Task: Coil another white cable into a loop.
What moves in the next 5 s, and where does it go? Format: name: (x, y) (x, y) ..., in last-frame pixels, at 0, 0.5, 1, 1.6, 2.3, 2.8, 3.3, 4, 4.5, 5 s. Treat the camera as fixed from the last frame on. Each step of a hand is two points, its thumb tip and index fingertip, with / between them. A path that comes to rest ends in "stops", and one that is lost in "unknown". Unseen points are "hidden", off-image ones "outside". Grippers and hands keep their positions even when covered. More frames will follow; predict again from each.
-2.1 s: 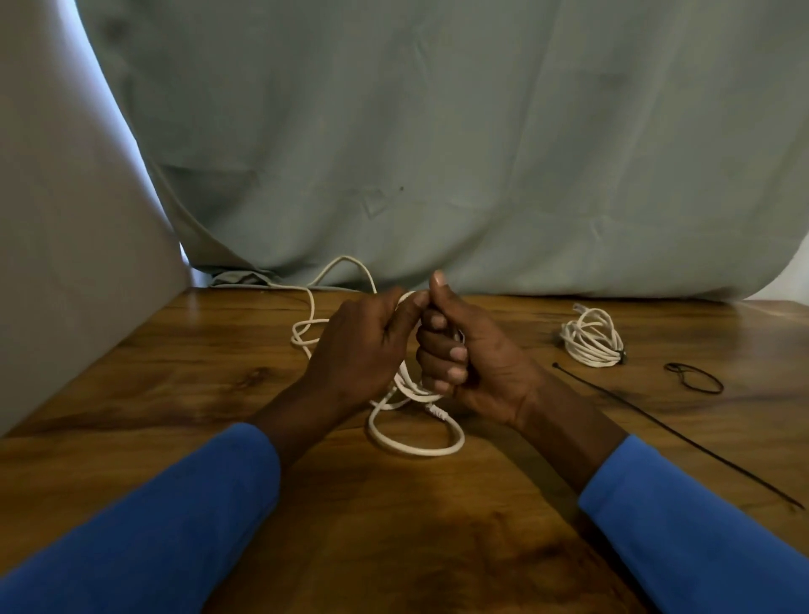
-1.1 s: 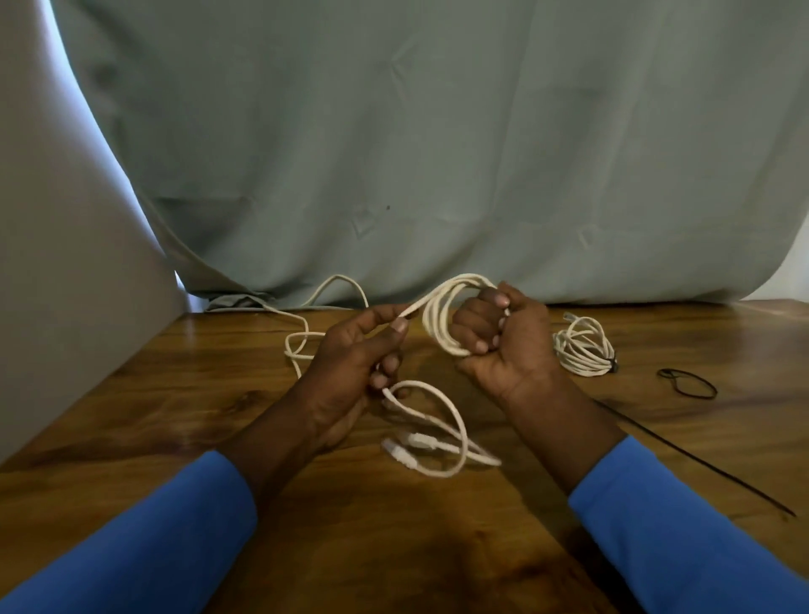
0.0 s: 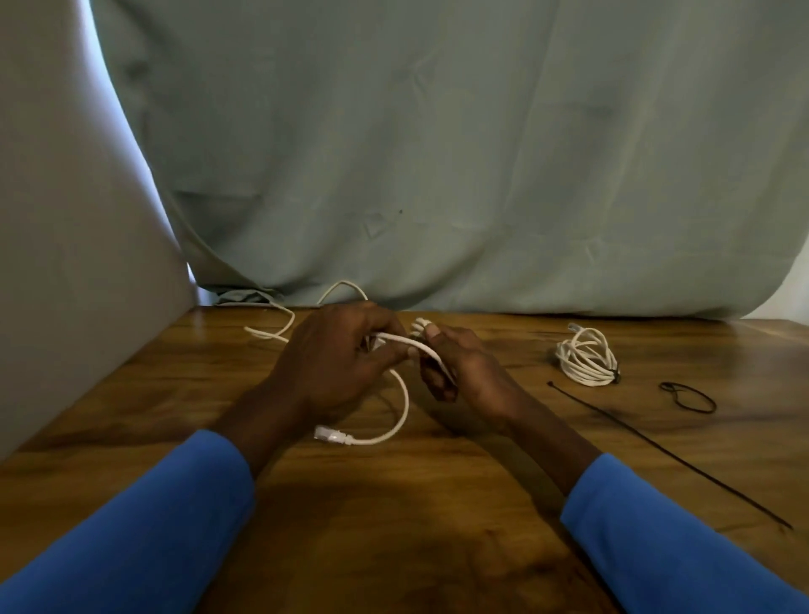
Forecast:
white cable: (420, 347) (433, 362) (429, 365) (484, 328) (470, 336) (494, 342) (436, 407) (415, 383) (412, 367) (432, 382)
white cable: (278, 329) (290, 353) (288, 346) stops
left hand: (414, 344)/(408, 344) (374, 322)/(380, 321) (328, 274)/(339, 257) (459, 394)/(462, 388) (385, 342)/(381, 342) (472, 415)/(474, 401) (451, 387)/(440, 372) (432, 351)/(432, 325) (419, 317)/(425, 316) (433, 340)/(439, 325)
right hand: (426, 323)/(422, 363) (448, 305)/(466, 345) (442, 297)/(469, 347) (526, 277)/(512, 317) (491, 282)/(512, 317) (536, 294)/(520, 325) (426, 324)/(404, 350) (439, 311)/(401, 349) (445, 309)/(413, 353) (453, 308)/(431, 361)

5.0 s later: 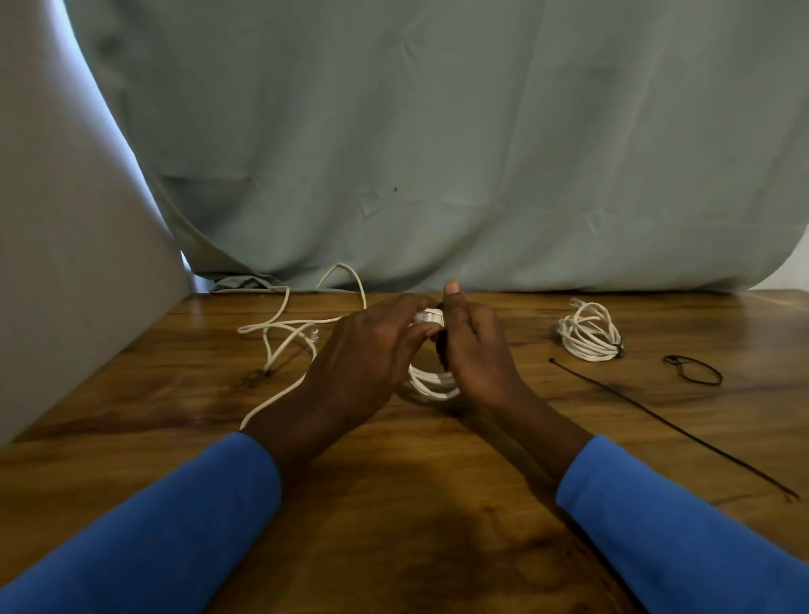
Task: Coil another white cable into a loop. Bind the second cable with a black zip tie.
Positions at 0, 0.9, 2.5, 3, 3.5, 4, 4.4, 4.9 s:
white cable: (430, 361) (416, 338) (580, 396) (498, 415) (444, 386) (446, 391) (446, 387) (461, 387)
black zip tie: (671, 424) (671, 424) (770, 404) (476, 270) (416, 279) (434, 288) (459, 297) (504, 295)
left hand: (430, 319)/(436, 303) (387, 311)/(407, 297) (573, 388)/(584, 396) (457, 314)/(458, 315) (422, 311)/(426, 314) (430, 332)/(432, 331) (442, 333)/(445, 333) (484, 392)/(478, 350)
right hand: (450, 285)/(428, 339) (446, 285)/(409, 342) (638, 335)/(588, 370) (515, 330)/(519, 404) (459, 309)/(442, 350) (454, 316)/(452, 377) (456, 315)/(444, 371) (465, 318)/(447, 355)

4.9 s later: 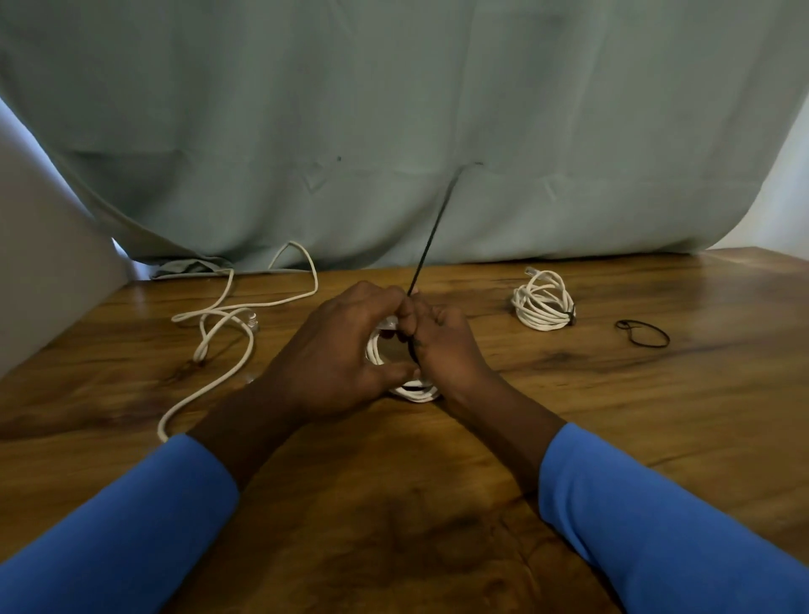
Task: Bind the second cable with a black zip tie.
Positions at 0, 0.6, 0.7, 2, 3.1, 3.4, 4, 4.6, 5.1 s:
white cable: (403, 367) (397, 374) (395, 375) (378, 378) (378, 378) (381, 378) (405, 365) (401, 368) (399, 369)
black zip tie: (417, 272) (403, 280) (400, 285) (346, 281) (362, 304) (378, 301) (424, 293) (419, 290) (418, 289)
left hand: (419, 372)/(411, 329) (400, 316)/(390, 319) (400, 314)/(390, 317) (350, 292)/(360, 277) (385, 316)/(396, 336) (394, 332)/(405, 330) (406, 360)/(401, 287) (396, 380)/(414, 310) (402, 374)/(412, 309)
right hand: (406, 295)/(387, 335) (404, 288)/(389, 340) (406, 289)/(395, 336) (387, 296)/(383, 347) (380, 295)/(382, 328) (391, 295)/(392, 322) (401, 304)/(396, 323) (400, 296)/(389, 319) (403, 296)/(389, 318)

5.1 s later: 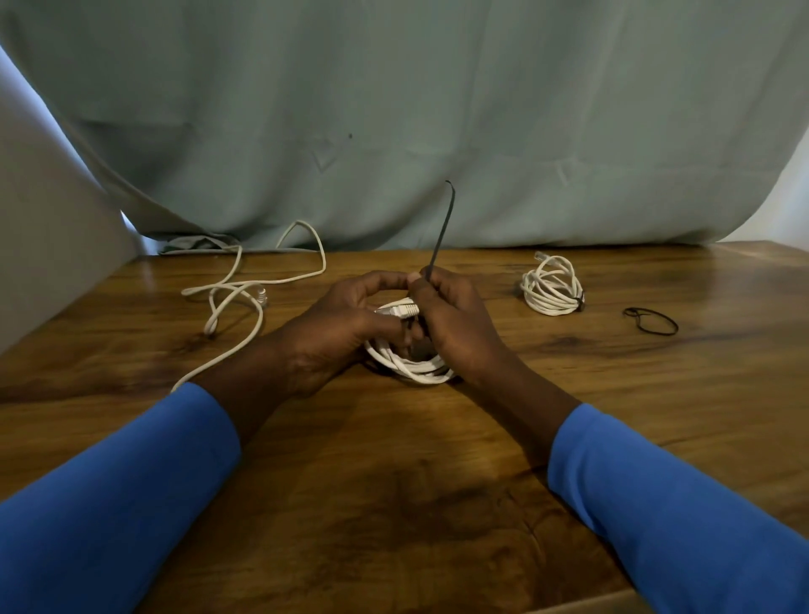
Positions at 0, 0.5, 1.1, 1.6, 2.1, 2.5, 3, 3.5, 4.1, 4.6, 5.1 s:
white cable: (408, 346) (408, 343) (401, 350) (395, 355) (389, 355) (394, 347) (393, 341) (397, 338) stops
black zip tie: (431, 265) (435, 265) (420, 282) (395, 274) (386, 312) (395, 321) (396, 318) (383, 319) (380, 323) (377, 326) (385, 328)
left hand: (412, 350)/(422, 287) (432, 348)/(427, 281) (408, 266)/(419, 266) (387, 233)/(400, 238) (378, 257)/(381, 237) (388, 267)/(385, 263) (391, 260)/(387, 258) (390, 256)/(394, 255) (392, 258)/(393, 259) (394, 269)/(395, 268) (397, 277)/(397, 261)
right hand: (414, 274)/(399, 295) (414, 270)/(402, 296) (410, 274)/(405, 314) (396, 277)/(379, 300) (388, 278)/(374, 272) (394, 272)/(383, 260) (404, 268)/(393, 251) (406, 272)/(397, 248) (410, 273)/(399, 243) (408, 273)/(393, 244) (405, 275)/(389, 256)

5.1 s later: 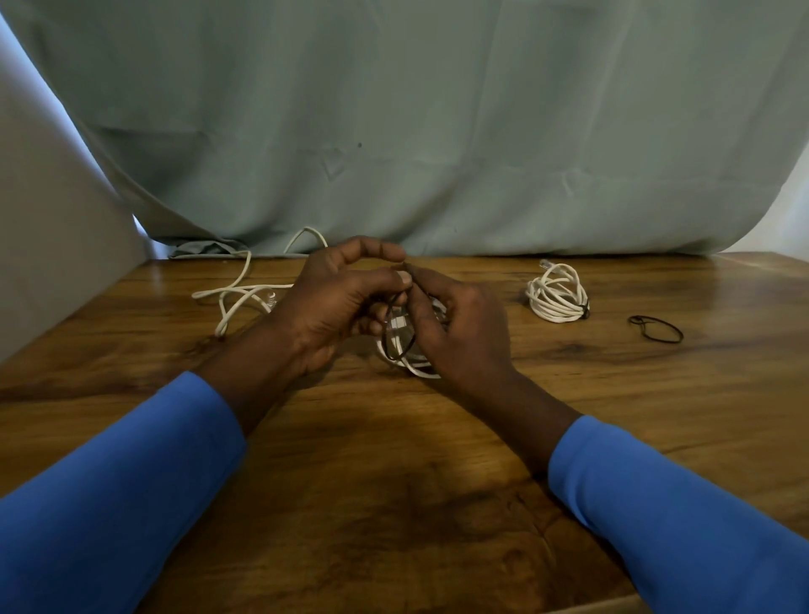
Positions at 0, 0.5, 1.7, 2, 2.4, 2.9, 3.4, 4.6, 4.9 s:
white cable: (410, 338) (406, 347) (394, 365) (409, 357) (422, 342) (423, 348) (417, 352) stops
black zip tie: (394, 332) (398, 296) (365, 264) (427, 243) (459, 265) (458, 266) (445, 253) (434, 258) (440, 254)
left hand: (407, 281)/(407, 265) (391, 255)/(374, 257) (303, 219)/(297, 238) (425, 308)/(401, 307) (424, 324)/(425, 288) (435, 330)/(431, 300) (428, 305)/(416, 308) (423, 302)/(430, 303) (434, 301)/(433, 311)
right hand: (415, 279)/(399, 260) (401, 284)/(384, 285) (377, 294)/(380, 329) (409, 283)/(399, 309) (432, 288)/(419, 303) (435, 291)/(408, 307) (421, 289)/(418, 309) (416, 284)/(434, 291) (419, 282)/(437, 287)

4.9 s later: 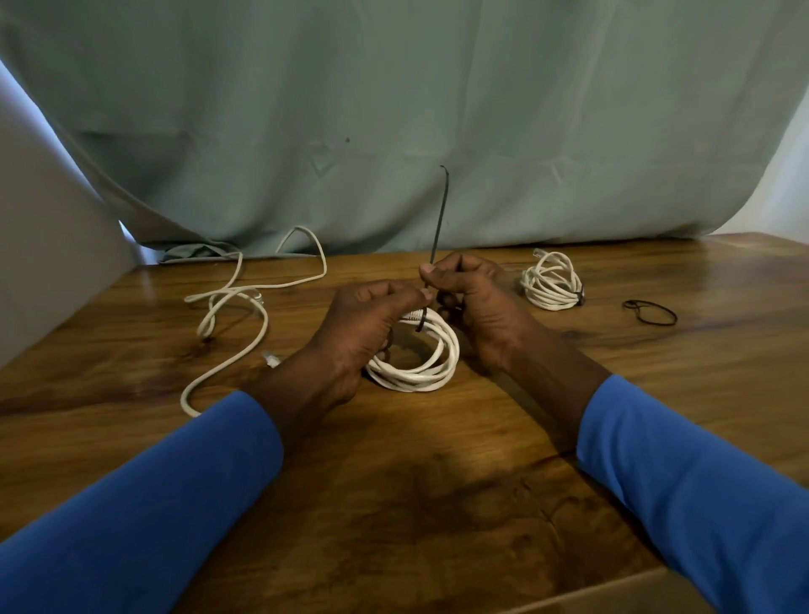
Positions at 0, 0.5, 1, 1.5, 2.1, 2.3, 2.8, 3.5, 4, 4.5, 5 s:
white cable: (413, 351) (418, 352) (402, 335) (394, 343) (385, 345) (394, 335) (378, 334) (372, 324) (362, 323) (383, 324) (393, 307)
black zip tie: (435, 247) (445, 239) (401, 256) (370, 228) (369, 223) (365, 228) (348, 223) (315, 252) (323, 240) (326, 233) (389, 302)
left hand: (431, 295)/(431, 304) (431, 297)/(429, 308) (399, 278)/(404, 288) (375, 271)/(384, 291) (375, 266)/(378, 282) (371, 272)/(376, 284) (369, 272)/(354, 238) (348, 282)/(352, 257) (348, 271)/(333, 249) (351, 276)/(343, 263) (376, 269)/(391, 288)
right hand: (415, 275)/(433, 280) (433, 265)/(445, 280) (409, 260)/(401, 279) (386, 300)/(386, 294) (376, 296)/(380, 292) (387, 301)/(389, 292) (379, 300)/(378, 283) (399, 277)/(379, 284) (384, 275)/(358, 275) (380, 312)/(366, 296) (389, 276)/(386, 269)

